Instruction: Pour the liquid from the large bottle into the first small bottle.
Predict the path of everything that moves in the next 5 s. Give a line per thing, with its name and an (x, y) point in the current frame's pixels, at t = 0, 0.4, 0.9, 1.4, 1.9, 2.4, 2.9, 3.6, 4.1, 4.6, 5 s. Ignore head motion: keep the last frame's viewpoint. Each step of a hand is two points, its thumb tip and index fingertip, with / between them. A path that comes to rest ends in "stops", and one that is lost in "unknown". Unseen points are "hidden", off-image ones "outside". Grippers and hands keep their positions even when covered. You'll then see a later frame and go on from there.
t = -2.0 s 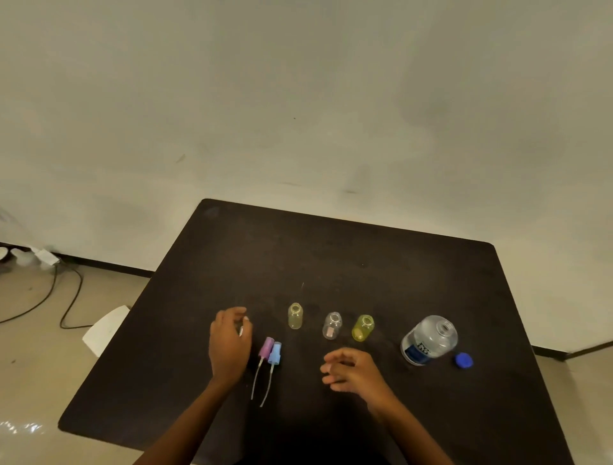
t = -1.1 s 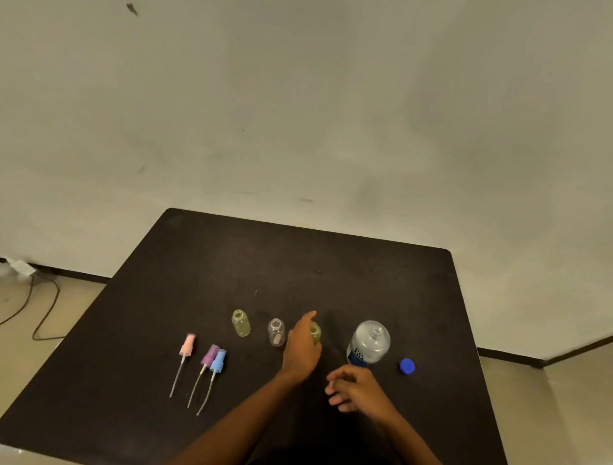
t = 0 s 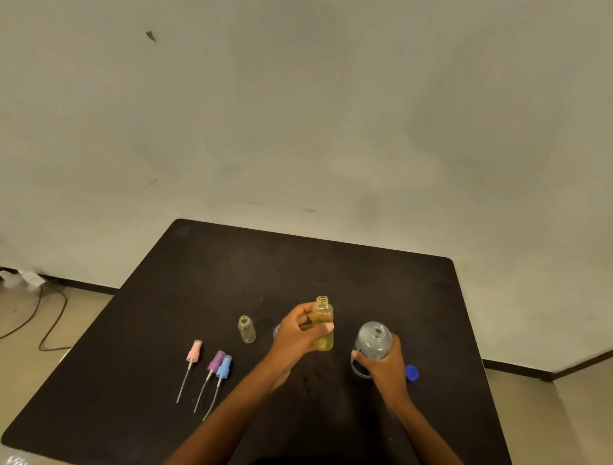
small yellow bottle: (323, 324) (335, 280) (353, 170) (367, 122) (368, 117) (364, 117) (361, 120) stops
large clear bottle with blue label: (372, 348) (393, 279) (437, 154) (443, 70) (446, 52) (447, 42) (443, 46) (442, 42) stops
left hand: (331, 325)/(322, 304) (345, 277)/(340, 258) (365, 161)/(358, 136) (383, 116)/(374, 85) (383, 113)/(385, 83) (378, 113)/(385, 84) (372, 120)/(381, 88) (369, 121)/(376, 89) stops
right hand: (351, 358)/(379, 331) (366, 280)/(399, 249) (399, 171)/(448, 106) (394, 117)/(450, 14) (408, 102)/outside (418, 96)/outside (413, 98)/outside (419, 91)/outside (419, 86)/outside (423, 86)/outside (423, 86)/outside

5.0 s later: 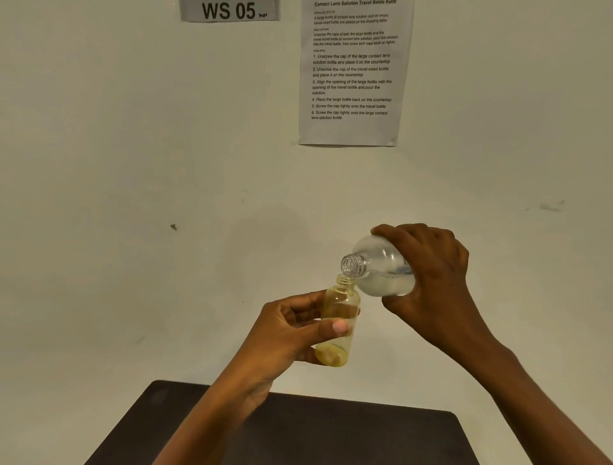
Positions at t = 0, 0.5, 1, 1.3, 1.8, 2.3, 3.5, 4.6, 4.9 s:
right hand: (379, 290)/(372, 232) (384, 289)/(373, 232) (384, 288)/(376, 232) (385, 288)/(377, 231) (385, 287)/(375, 230) (383, 289)/(375, 233) (383, 290)/(377, 234) (380, 290)/(377, 234) (383, 288)/(385, 229)

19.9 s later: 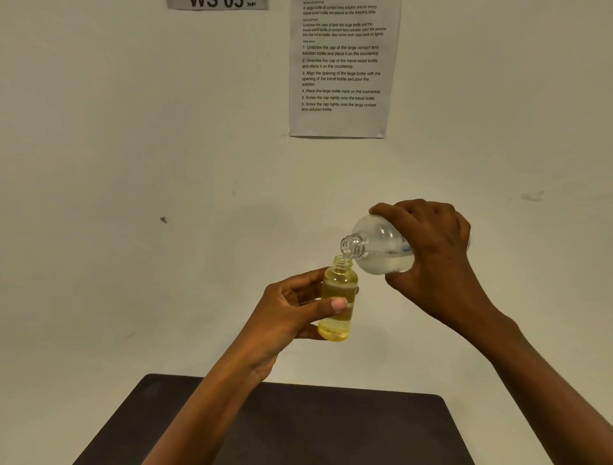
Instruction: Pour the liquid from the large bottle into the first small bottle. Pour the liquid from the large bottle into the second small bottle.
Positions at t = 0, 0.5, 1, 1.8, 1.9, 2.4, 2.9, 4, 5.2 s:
small yellow bottle: (338, 299) (338, 298) (338, 299) (342, 327) (343, 340) (345, 434) outside outside outside
large clear bottle with blue label: (386, 244) (386, 244) (386, 245) (386, 278) (387, 294) (394, 414) outside outside outside
small clear pinkish bottle: hidden hidden hidden hidden outside outside outside outside (284, 437)
left hand: (342, 306)/(344, 272) (343, 305)/(343, 271) (343, 305)/(343, 271) (347, 334)/(346, 299) (353, 350)/(348, 315) (349, 450)/(345, 402) outside outside (290, 445)/(278, 429)
right hand: (389, 265)/(373, 209) (390, 265)/(373, 210) (389, 265)/(373, 211) (379, 301)/(375, 247) (377, 319)/(376, 263) (369, 439)/(388, 381) outside outside outside/(393, 455)

